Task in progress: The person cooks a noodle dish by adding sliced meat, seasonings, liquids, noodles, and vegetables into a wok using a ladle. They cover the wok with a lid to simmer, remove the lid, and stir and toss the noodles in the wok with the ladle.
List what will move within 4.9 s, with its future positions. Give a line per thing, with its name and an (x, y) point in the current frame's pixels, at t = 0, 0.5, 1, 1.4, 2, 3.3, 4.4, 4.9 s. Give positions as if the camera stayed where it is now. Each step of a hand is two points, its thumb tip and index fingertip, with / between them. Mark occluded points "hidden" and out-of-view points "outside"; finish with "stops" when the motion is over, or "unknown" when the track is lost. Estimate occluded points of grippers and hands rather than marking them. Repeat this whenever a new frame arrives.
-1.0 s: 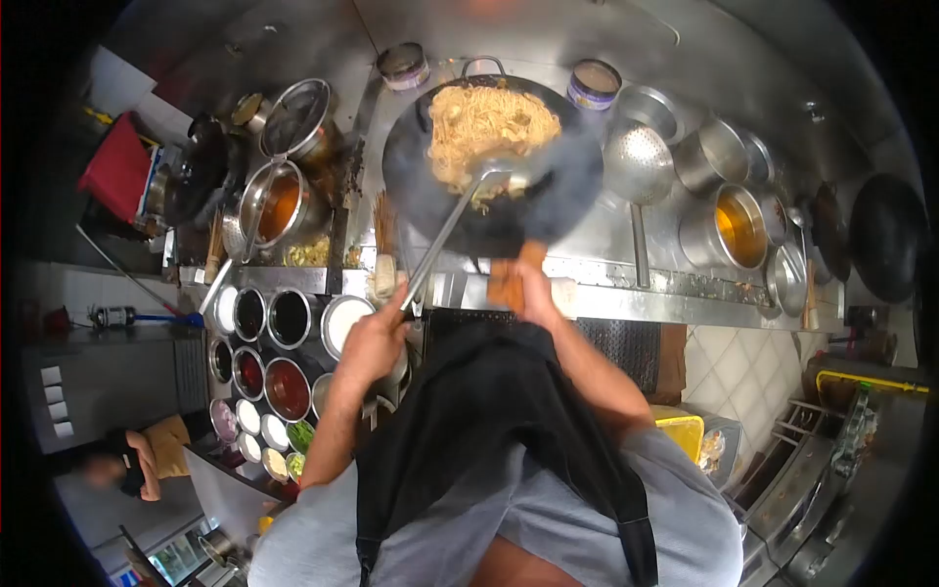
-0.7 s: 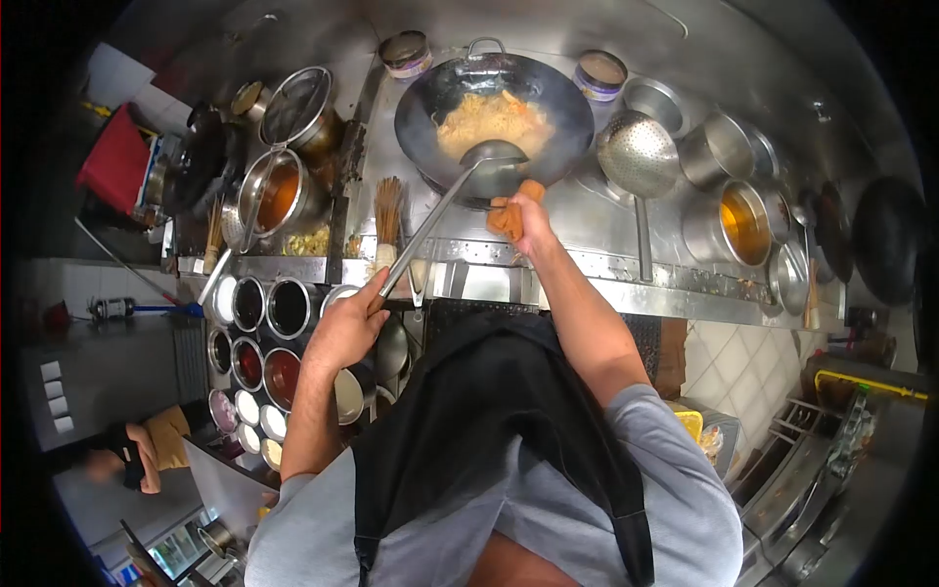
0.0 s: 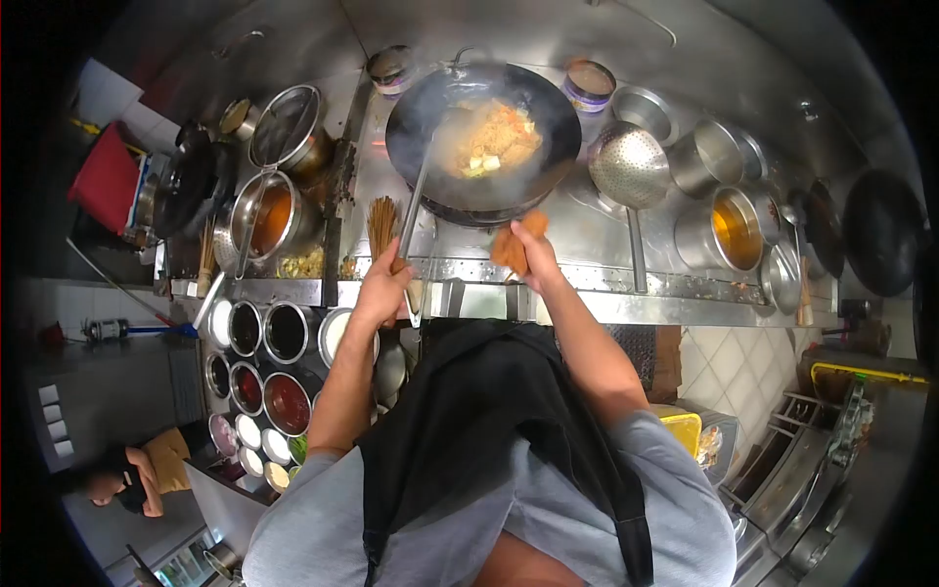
black wok with noodles: (483, 138) (483, 138) (483, 138) (483, 138) (483, 138) (483, 162) (485, 151) (483, 136)
long steel ladle: (417, 198) (449, 165) (408, 181) (424, 208) (442, 179) (419, 257) (427, 241) (438, 197)
orange cloth: (515, 245) (564, 311) (562, 309) (558, 304) (529, 278) (506, 252) (509, 236) (525, 256)
left hand: (413, 269)/(399, 240) (396, 218)/(412, 186) (386, 278)/(378, 243) (392, 303)/(387, 265) (426, 255)/(416, 225) (371, 358)/(367, 315) (375, 348)/(373, 303) (414, 284)/(405, 253)
right hand: (518, 224)/(512, 226) (559, 300)/(555, 298) (556, 302)/(552, 298) (555, 297)/(548, 296) (544, 254)/(522, 262) (507, 239)/(499, 235) (509, 219)/(498, 219) (535, 231)/(515, 241)

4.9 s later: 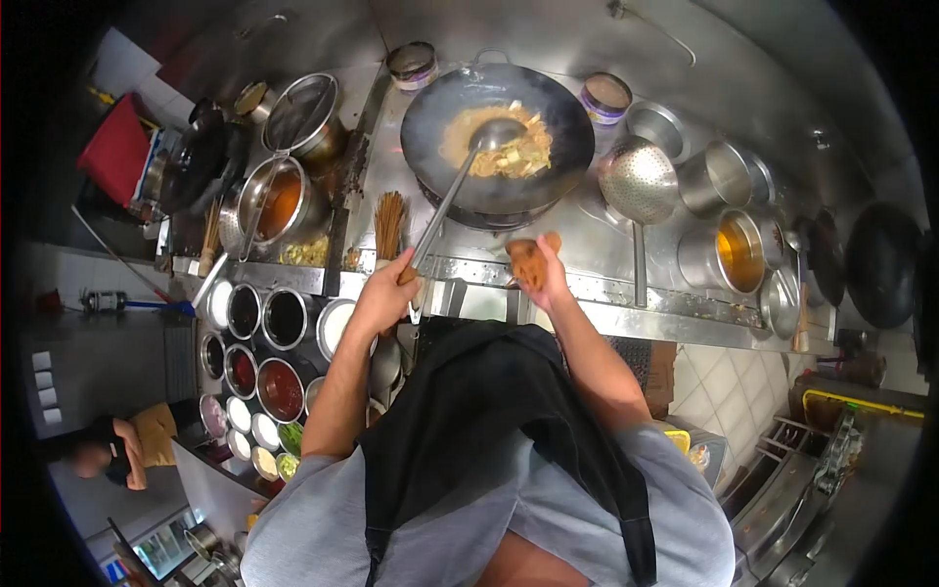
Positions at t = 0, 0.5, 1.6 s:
black wok with noodles: (497, 139) (497, 139) (505, 176)
long steel ladle: (449, 197) (467, 175) (452, 227)
orange cloth: (530, 261) (553, 305) (506, 299)
left hand: (418, 281)/(412, 249) (423, 232)/(429, 198) (410, 323)/(407, 284)
right hand: (541, 237)/(521, 246) (574, 284)/(545, 287) (508, 278)/(498, 272)

